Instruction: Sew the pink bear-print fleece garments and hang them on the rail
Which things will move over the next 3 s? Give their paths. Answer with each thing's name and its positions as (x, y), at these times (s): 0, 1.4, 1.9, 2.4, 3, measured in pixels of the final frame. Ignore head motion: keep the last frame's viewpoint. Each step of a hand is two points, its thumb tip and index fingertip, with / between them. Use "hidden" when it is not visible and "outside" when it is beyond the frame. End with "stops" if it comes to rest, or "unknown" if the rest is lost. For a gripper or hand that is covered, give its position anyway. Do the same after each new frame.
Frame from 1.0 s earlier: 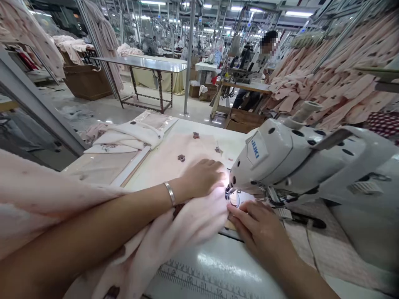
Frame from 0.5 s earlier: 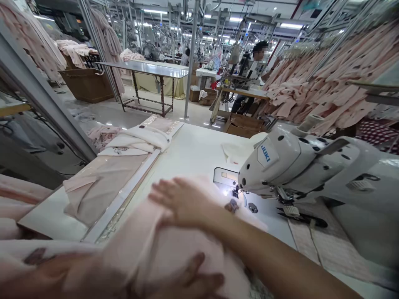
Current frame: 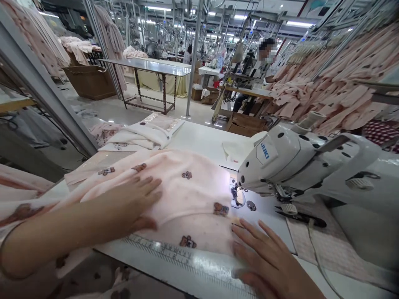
pink bear-print fleece garment: (168, 195) (169, 187) (177, 180) (194, 238) (200, 254)
left hand: (160, 220)/(169, 194) (232, 219)/(236, 209) (233, 203)/(227, 200) (240, 250)/(231, 240) (232, 226)/(235, 208)
right hand: (236, 268)/(224, 239) (248, 197)/(249, 197) (247, 195)/(251, 192) (249, 209)/(253, 215) (244, 236)/(241, 209)

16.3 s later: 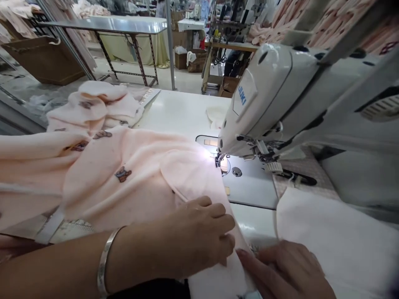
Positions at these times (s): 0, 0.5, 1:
pink bear-print fleece garment: (122, 183) (123, 187) (122, 169)
left hand: (234, 263)/(227, 242) (240, 246)/(237, 228) (211, 186)/(213, 170)

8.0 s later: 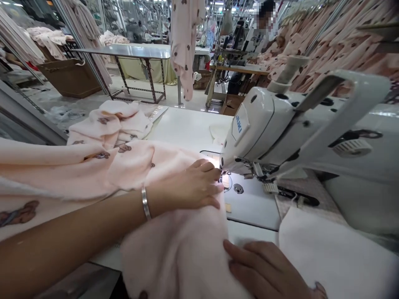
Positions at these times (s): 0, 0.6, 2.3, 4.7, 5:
pink bear-print fleece garment: (150, 179) (161, 195) (154, 173) (124, 241) (138, 234)
left hand: (222, 206)/(219, 193) (231, 275)/(227, 236) (216, 224)/(223, 203) (174, 174)/(179, 180) (197, 169)/(201, 172)
right hand: (246, 285)/(232, 266) (233, 272)/(228, 275) (240, 239)/(226, 235) outside/(212, 262) (219, 294)/(208, 261)

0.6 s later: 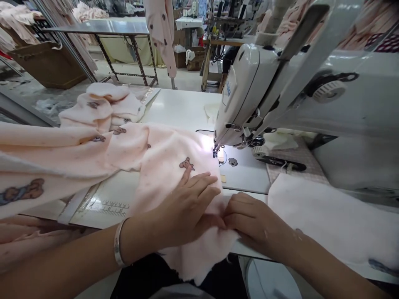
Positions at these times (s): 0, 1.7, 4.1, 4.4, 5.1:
pink bear-print fleece garment: (159, 170) (151, 152) (129, 207) (142, 204) (136, 180)
left hand: (224, 226)/(222, 199) (212, 191)/(218, 173) (168, 147)/(174, 153) (192, 146)/(197, 149) (210, 199)/(211, 171)
right hand: (226, 225)/(222, 227) (232, 200)/(220, 199) (200, 267)/(208, 218) (215, 240)/(204, 218) (230, 164)/(231, 167)

